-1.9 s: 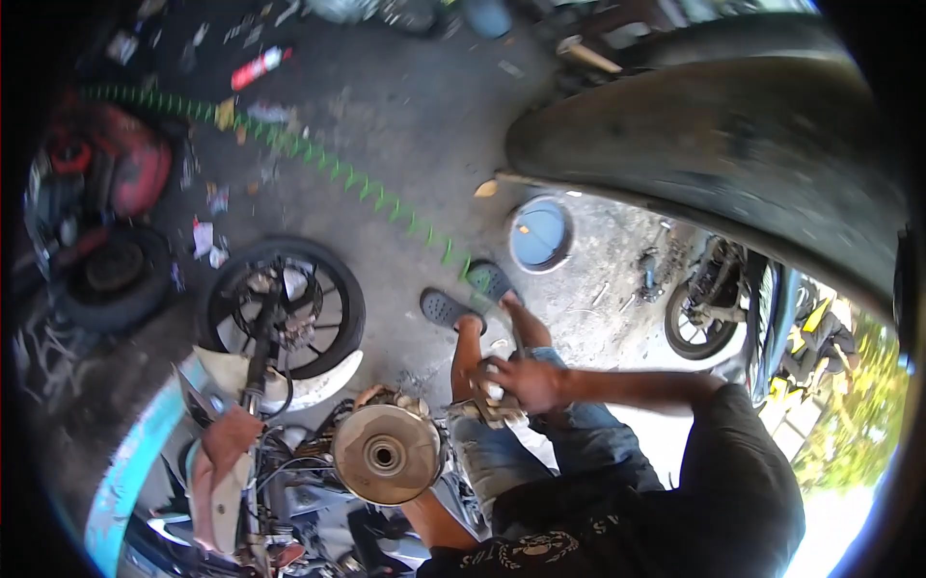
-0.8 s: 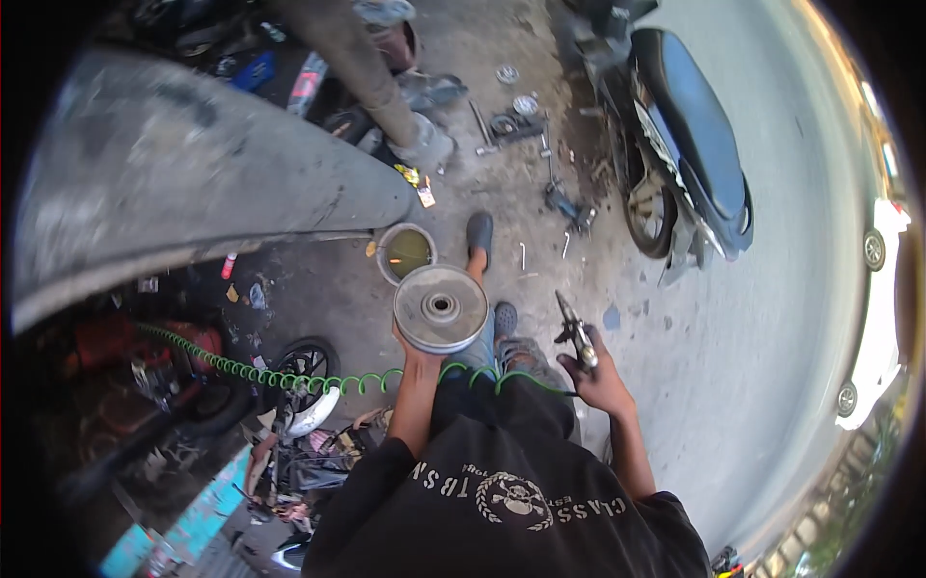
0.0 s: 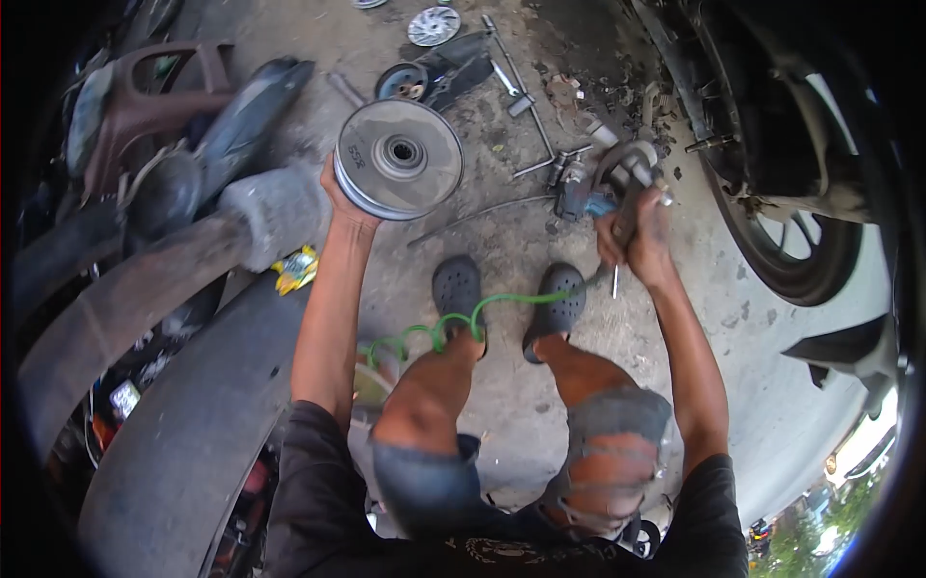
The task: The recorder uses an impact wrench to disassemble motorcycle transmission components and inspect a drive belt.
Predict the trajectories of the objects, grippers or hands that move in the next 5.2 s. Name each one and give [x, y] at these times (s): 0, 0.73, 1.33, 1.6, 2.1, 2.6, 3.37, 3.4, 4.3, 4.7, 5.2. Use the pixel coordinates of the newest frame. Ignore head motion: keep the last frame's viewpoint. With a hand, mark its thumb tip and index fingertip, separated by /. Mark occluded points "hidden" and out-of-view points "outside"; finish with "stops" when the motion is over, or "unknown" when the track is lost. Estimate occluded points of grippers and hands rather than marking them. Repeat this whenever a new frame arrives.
metal clutch pulley assembly: [398, 159] [462, 195] [429, 207] [425, 211] [427, 205] [422, 206] [418, 202] [417, 201] [431, 219] [430, 222] [429, 228]
metal air blow gun: [634, 181] [532, 219] [503, 219] [504, 206] [489, 235] [492, 211] [488, 235] [486, 231] [489, 221] [484, 216] [485, 213]
green coiled air hose: [441, 329] [492, 336] [460, 342] [456, 338] [460, 333] [453, 334] [449, 339] [449, 339] [438, 339] stops
left hand: [332, 146]/[374, 119] [420, 171]/[446, 150] [402, 190]/[417, 175] [398, 196]/[418, 179] [393, 191]/[420, 171] [390, 194]/[418, 175] [387, 191]/[412, 164] [388, 191]/[412, 165] [432, 236]/[417, 185] [414, 244]/[429, 196] [409, 252]/[437, 210]
right hand: [598, 202]/[581, 193] [525, 229]/[526, 230] [493, 233]/[499, 223] [491, 237]/[501, 230] [476, 250]/[485, 239] [481, 237]/[489, 231] [476, 248]/[486, 244] [475, 246]/[484, 243] [475, 235]/[478, 231] stops

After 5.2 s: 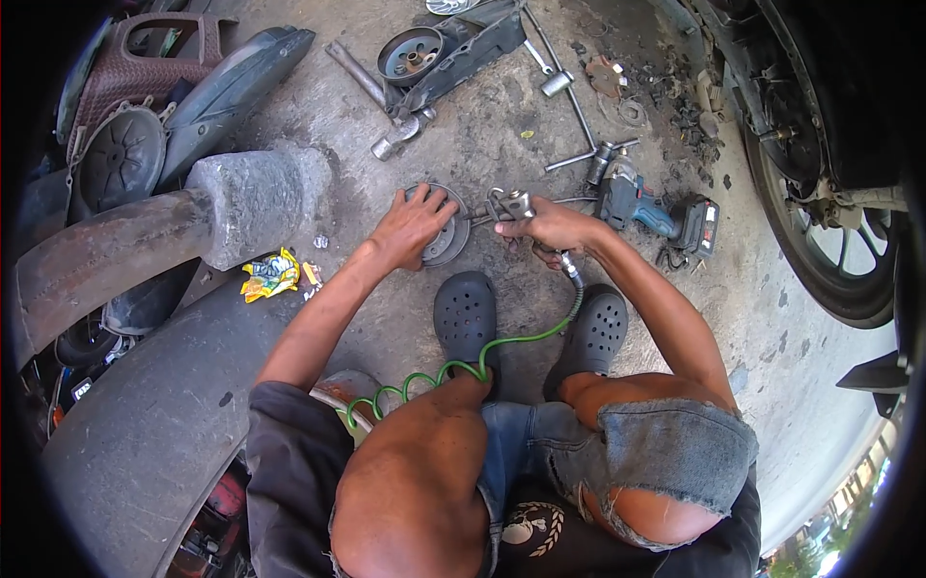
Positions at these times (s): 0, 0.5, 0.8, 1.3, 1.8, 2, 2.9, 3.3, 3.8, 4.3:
metal air blow gun: [515, 210] [491, 196] [445, 182] [419, 202] [473, 214] [472, 224] [492, 222] [474, 243] [461, 44] [459, 34]
green coiled air hose: [441, 373] [440, 365] [436, 352] [433, 355] [437, 358] [435, 359] [440, 365] [443, 367] [402, 267] [405, 252]
left hand: [412, 261]/[451, 207] [453, 248]/[410, 182] [449, 249]/[392, 207] [454, 248]/[394, 209] [453, 260]/[398, 202] [445, 261]/[390, 202] [450, 238]/[400, 195] [425, 210]/[405, 191] [424, 70]/[372, 32] [439, 78]/[397, 34]
right hand: [497, 228]/[510, 229] [479, 216]/[507, 224] [441, 207]/[472, 213] [421, 227]/[446, 231] [473, 243]/[499, 243] [474, 250]/[498, 248] [470, 249]/[484, 243] [454, 249]/[459, 236] [424, 30]/[441, 62] [423, 36]/[440, 63]

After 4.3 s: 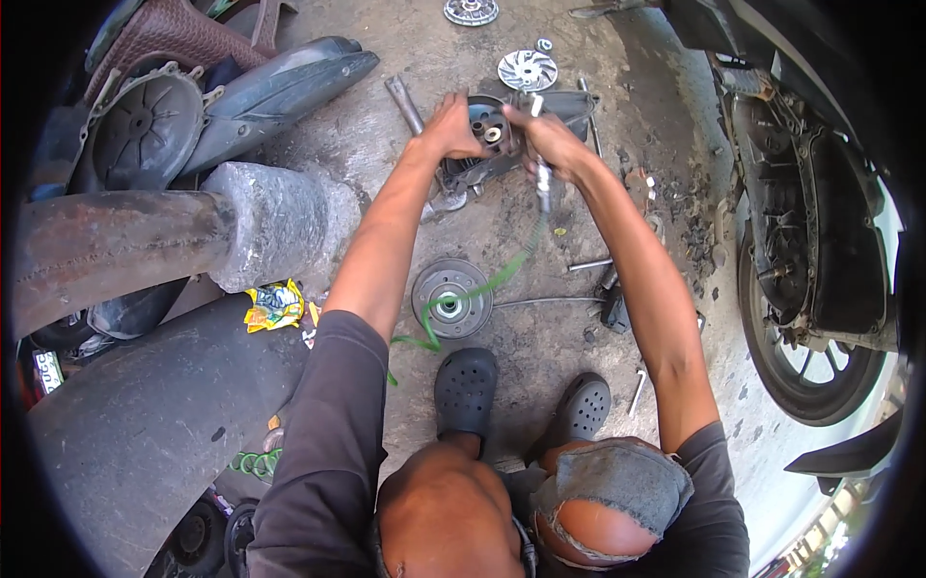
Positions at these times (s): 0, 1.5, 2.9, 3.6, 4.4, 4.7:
metal air blow gun: [534, 123] [564, 180] [584, 255] [687, 236] [761, 235] [785, 228]
green coiled air hose: [431, 325] [442, 380] [472, 416] [480, 343] [507, 313] [503, 326]
dark round clutch bell: [485, 126] [483, 175] [469, 220] [465, 226] [393, 226] [401, 221]
left hand: [491, 152]/[460, 91] [503, 204]/[461, 136] [473, 260]/[461, 173] [469, 265]/[470, 201] [400, 245]/[383, 206] [413, 238]/[392, 199]
right hand: [502, 115]/[505, 145] [525, 193]/[516, 183] [565, 272]/[553, 281] [677, 226]/[664, 223] [747, 207]/[735, 212] [776, 205]/[765, 215]

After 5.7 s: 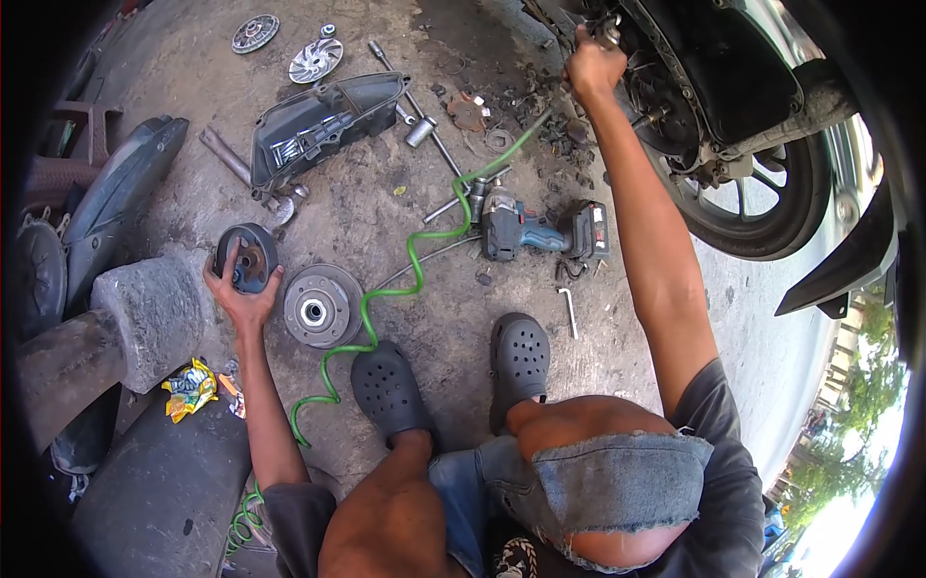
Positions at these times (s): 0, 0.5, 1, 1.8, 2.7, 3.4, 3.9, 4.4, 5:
metal air blow gun: [606, 35] [580, 8] [588, 59] [667, 198] [658, 176] [589, 151] [556, 35] [539, 4] [614, 62]
green coiled air hose: [369, 306] [376, 310] [396, 310] [433, 363] [441, 364] [430, 357] [396, 307] [394, 288] [407, 320]
dark round clutch bell: [247, 257] [245, 260] [252, 261] [252, 267] [250, 272] [253, 275] [245, 272] stops
left hand: [273, 271]/[237, 242] [272, 274]/[236, 243] [278, 277]/[243, 244] [278, 281]/[245, 249] [277, 284]/[240, 255] [277, 289]/[239, 258] [270, 286]/[230, 255] stops
right hand: [581, 28]/[582, 43] [554, 14]/[564, 37] [572, 56]/[582, 67] [650, 188]/[652, 199] [642, 170]/[650, 179] [570, 150]/[581, 154] [537, 51]/[553, 59] [540, 25]/[551, 36] [595, 73]/[601, 83]

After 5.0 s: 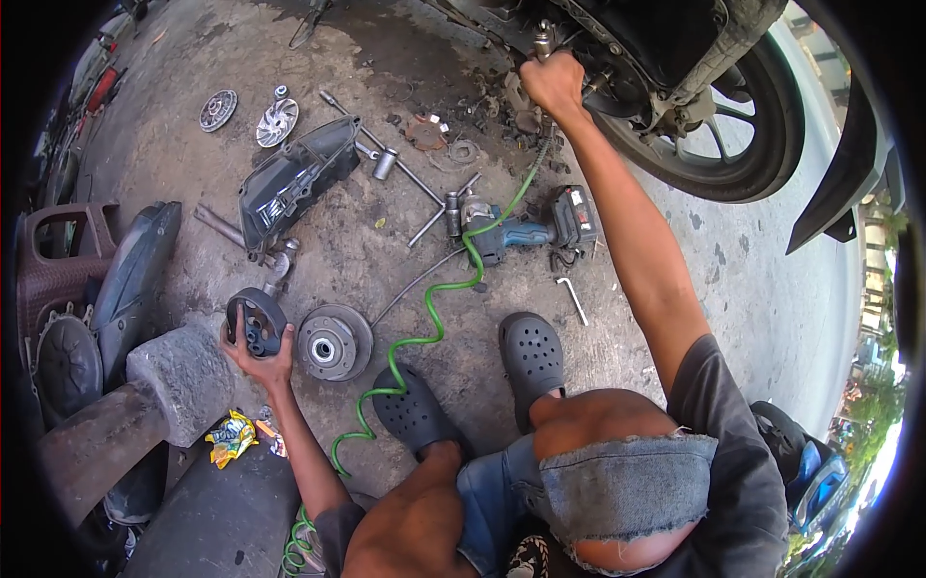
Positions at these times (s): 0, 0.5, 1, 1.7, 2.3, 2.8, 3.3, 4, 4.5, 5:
metal air blow gun: [544, 43] [555, 42] [552, 58] [624, 145] [645, 167] [653, 174] [620, 172] [450, 235] [513, 16] [607, 58]
green coiled air hose: [412, 341] [409, 341] [401, 320] [438, 345] [448, 364] [453, 365] [451, 371] [418, 447] [385, 366] [383, 381]
dark round clutch bell: [258, 321] [264, 321] [271, 324] [271, 323] [273, 321] [274, 319] [275, 318] [268, 313] [238, 323] [250, 314]
right hand: [528, 61]/[539, 69] [535, 55]/[542, 67] [531, 72]/[547, 73] [607, 138]/[606, 147] [617, 156]/[618, 165] [632, 161]/[629, 177] [596, 169]/[597, 176] [445, 252]/[459, 259] [497, 5]/[498, 26] [572, 36]/[575, 45]

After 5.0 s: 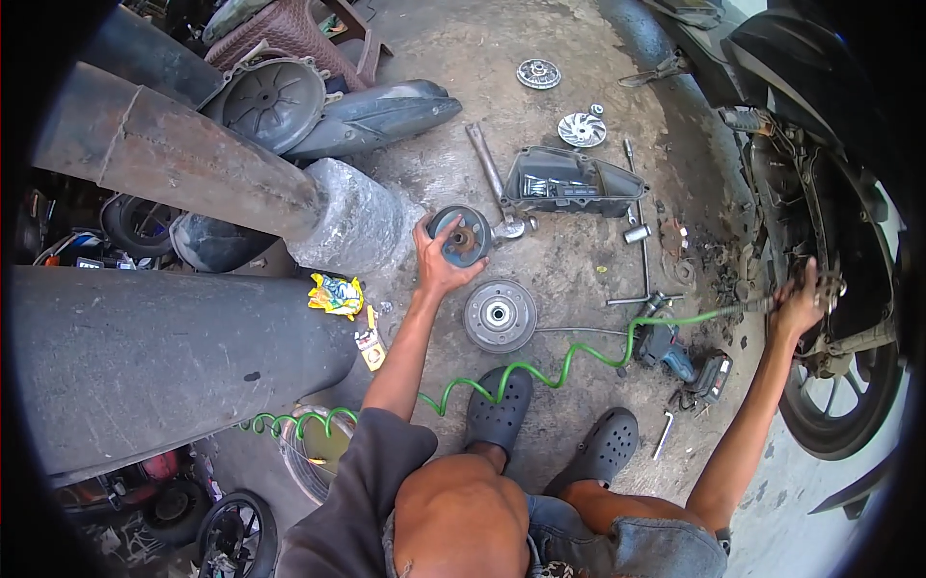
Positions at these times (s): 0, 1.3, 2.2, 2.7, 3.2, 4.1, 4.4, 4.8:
metal air blow gun: [817, 292] [643, 344] [611, 321] [597, 305] [596, 312] [635, 342] [650, 314] [633, 251]
green coiled air hose: [506, 373] [509, 441] [475, 431] [489, 418] [494, 431] [485, 410] [465, 381] [450, 367]
dark round clutch bell: [460, 236] [474, 238] [535, 253] [541, 249] [541, 253] [447, 231] stops
left hand: [483, 260]/[463, 217] [497, 266]/[477, 219] [547, 291]/[541, 222] [554, 283]/[531, 210] [550, 284]/[530, 212] [463, 248]/[419, 212] [464, 248]/[424, 211] [453, 233]/[411, 199]
right hand: [811, 261]/[807, 268] [619, 360]/[625, 358] [578, 339]/[591, 339] [568, 324]/[582, 318] [573, 330]/[583, 334] [609, 341]/[617, 331] [624, 312]/[627, 297] [613, 241]/[606, 243]

